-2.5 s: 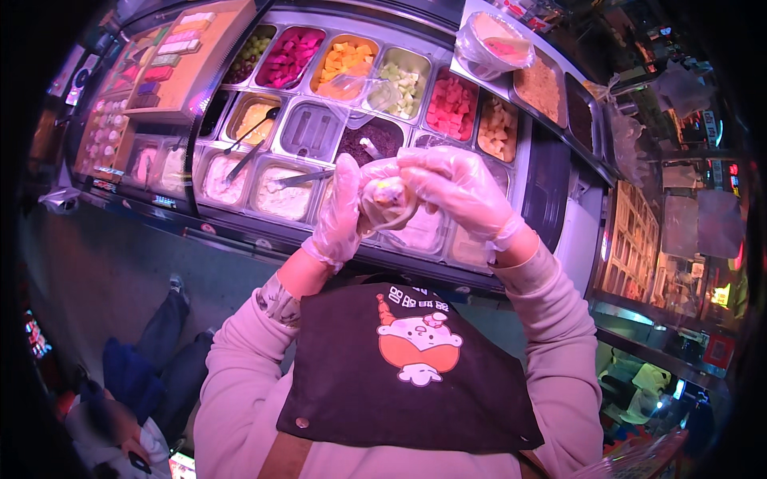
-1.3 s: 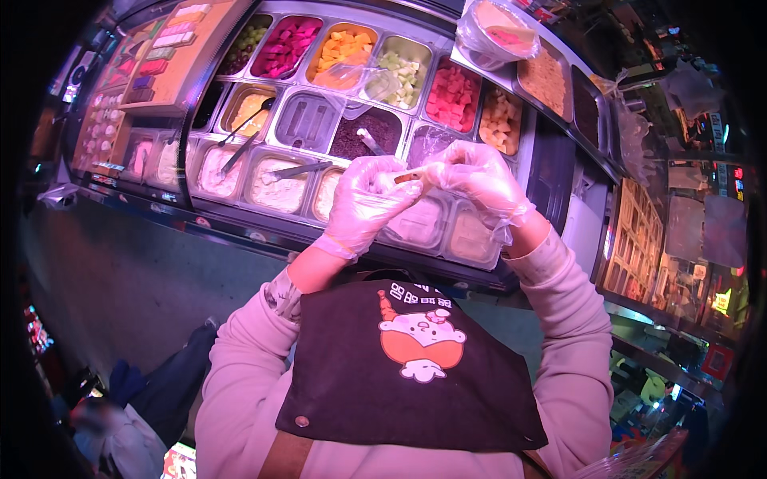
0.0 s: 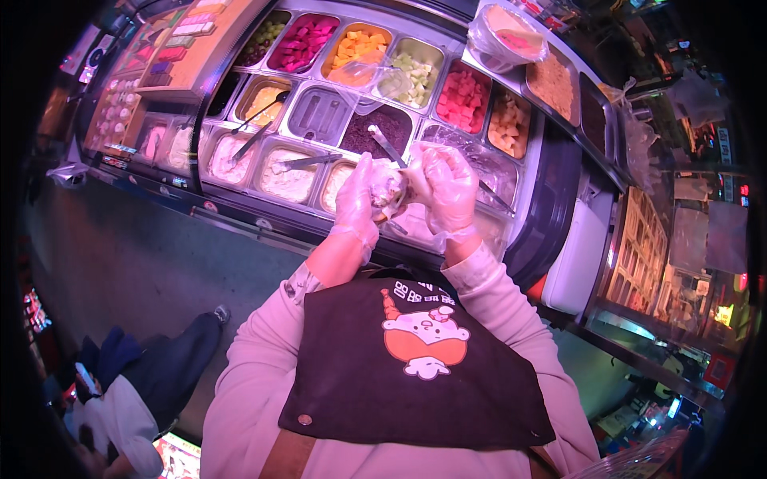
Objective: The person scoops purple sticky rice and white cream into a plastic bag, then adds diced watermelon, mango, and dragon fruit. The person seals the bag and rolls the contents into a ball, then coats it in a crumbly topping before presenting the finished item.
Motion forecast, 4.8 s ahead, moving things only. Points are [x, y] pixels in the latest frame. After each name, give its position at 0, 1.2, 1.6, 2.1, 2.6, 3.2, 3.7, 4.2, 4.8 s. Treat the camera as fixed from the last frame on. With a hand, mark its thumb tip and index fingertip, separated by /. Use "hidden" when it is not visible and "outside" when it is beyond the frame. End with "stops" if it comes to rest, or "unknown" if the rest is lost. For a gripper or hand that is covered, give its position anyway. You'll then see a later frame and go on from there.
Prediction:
filled dessert ball: [385, 188] [405, 169] [474, 180] [510, 192] [484, 192] [484, 200] [478, 229] [492, 196] [488, 186]
left hand: [364, 153]/[384, 162] [383, 151]/[404, 142] [436, 136]/[477, 143] [487, 199]/[466, 154] [508, 199]/[471, 162] [437, 195]/[470, 167] [445, 193]/[479, 197] [487, 184]/[473, 164] [499, 176]/[489, 163]
right hand: [425, 156]/[418, 150] [341, 201]/[351, 187] [505, 181]/[498, 146] [547, 161]/[504, 151] [509, 168]/[471, 164] [524, 193]/[492, 164] [478, 215]/[471, 207] [503, 177]/[484, 166] [487, 173]/[480, 167]

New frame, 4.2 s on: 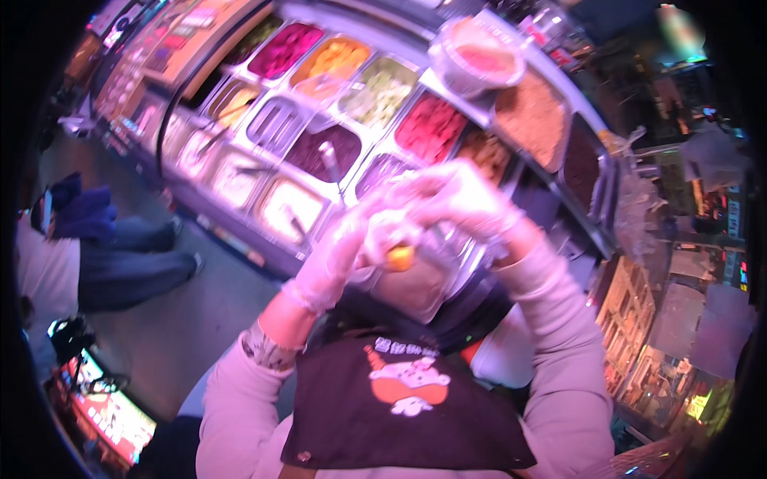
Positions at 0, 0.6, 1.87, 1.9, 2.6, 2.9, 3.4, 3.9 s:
filled dessert ball: [393, 238] [414, 225] [362, 250] [359, 250] [355, 251] [354, 249] [359, 253] [399, 239]
left hand: [372, 223]/[387, 198] [426, 217]/[425, 201] [371, 234]/[367, 212] [364, 236]/[363, 211] [366, 241]/[354, 219] [369, 240]/[364, 216] [338, 227]/[366, 217] [374, 302]/[386, 264]
right hand: [410, 218]/[394, 202] [416, 211]/[410, 203] [377, 228]/[365, 221] [374, 225]/[364, 218] [372, 242]/[365, 231] [379, 238]/[371, 223] [399, 247]/[393, 226] [337, 304]/[363, 234]

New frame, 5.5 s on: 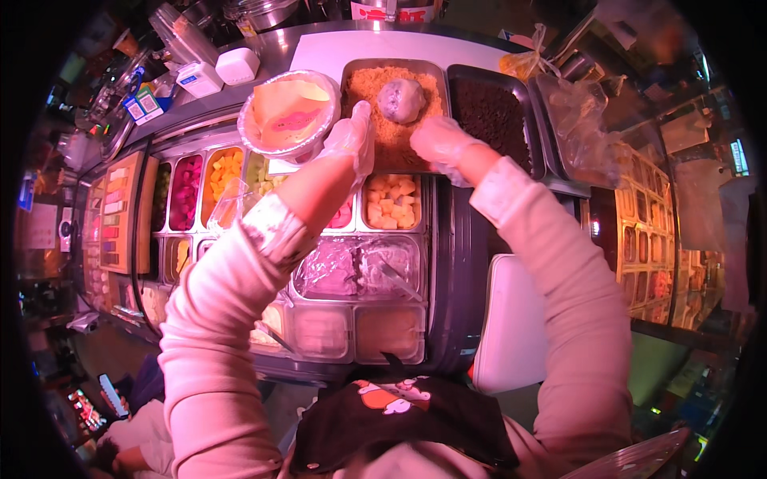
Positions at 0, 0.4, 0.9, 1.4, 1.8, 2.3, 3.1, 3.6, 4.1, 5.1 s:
filled dessert ball: [401, 101] [401, 101] [393, 93] [386, 86] [390, 89] [393, 103] [394, 103] [395, 105] [425, 97] [277, 108]
left hand: [349, 158]/[345, 127] [335, 107]/[360, 93] [367, 52]/[367, 73] [395, 65]/[394, 74] [387, 85]/[380, 99] [352, 65]/[377, 83] [354, 80]/[375, 88] [364, 80]/[377, 85] [420, 44]/[418, 56] [320, 153]/[296, 144]
right hand: [412, 147]/[420, 156] [399, 123]/[397, 123] [405, 62]/[409, 66] [388, 64]/[389, 72] [404, 84]/[408, 96] [427, 76]/[408, 78] [427, 77]/[410, 87] [418, 84]/[404, 90] [448, 67]/[421, 66] [264, 87]/[270, 88]

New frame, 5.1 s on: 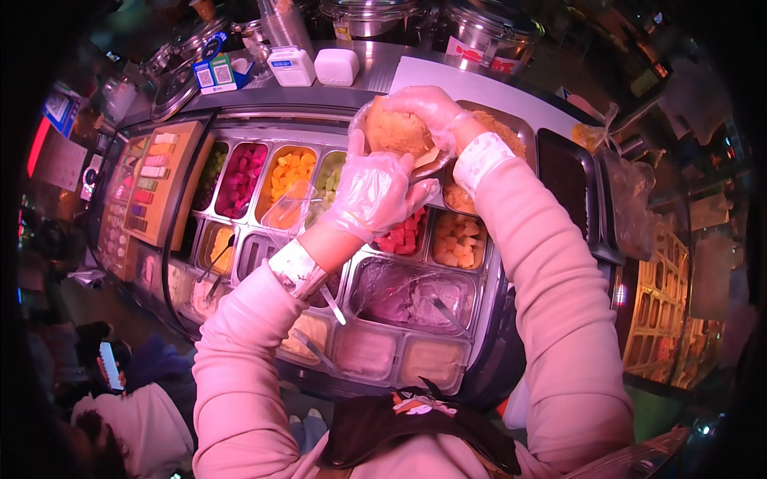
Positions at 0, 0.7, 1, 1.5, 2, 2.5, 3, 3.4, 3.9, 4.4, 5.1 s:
filled dessert ball: [397, 128] [409, 144] [409, 144] [409, 144] [409, 144] [409, 144] [409, 144] [409, 144] [370, 139] [216, 445] [176, 382]
clear plastic bag with paper liner: [399, 138] [404, 136] [400, 134] [394, 139] [402, 129] [408, 129] [405, 136] [406, 137] [354, 166] outside [176, 383]
left hand: [432, 185]/[405, 169] [343, 119]/[349, 119] [346, 128]/[352, 124] [388, 152]/[380, 138] [348, 110]/[358, 117] [372, 103]/[374, 110] [377, 134]/[392, 143] [393, 131]/[380, 147] [281, 9]/[348, 19] [176, 418]/[90, 387] [113, 379]/[136, 362]
right hand: [383, 101]/[383, 103] [421, 118]/[408, 114] [424, 118]/[415, 114] [414, 115]/[409, 105] [442, 83]/[449, 92] [446, 86]/[453, 85] [442, 102]/[447, 100] [451, 106]/[450, 94] [425, 49]/[396, 17] [212, 352]/[189, 300] [374, 370]/[351, 366]

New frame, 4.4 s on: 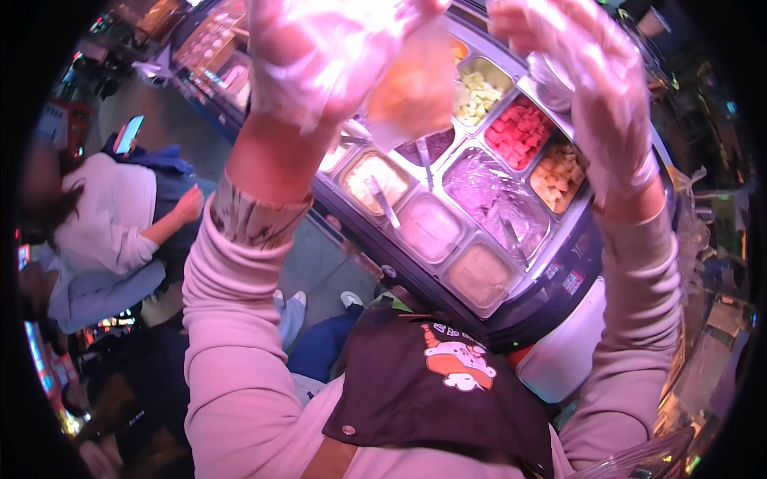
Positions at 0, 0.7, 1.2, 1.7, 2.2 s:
filled dessert ball: [413, 90] [197, 184] hidden hidden hidden
clear plastic bag with paper liner: [413, 86] [197, 185] hidden hidden hidden
white rectangular container lid: [563, 353] [563, 353] [563, 353] [576, 338] [593, 348]
left hand: [409, 21]/outside [132, 146]/[167, 146] [173, 110]/[195, 113] [564, 237]/[588, 288] [579, 275]/[594, 314]
right hand: [553, 13]/outside [506, 199]/[474, 193] [526, 300]/[506, 294] [533, 339]/[544, 337] [552, 351]/[558, 355]

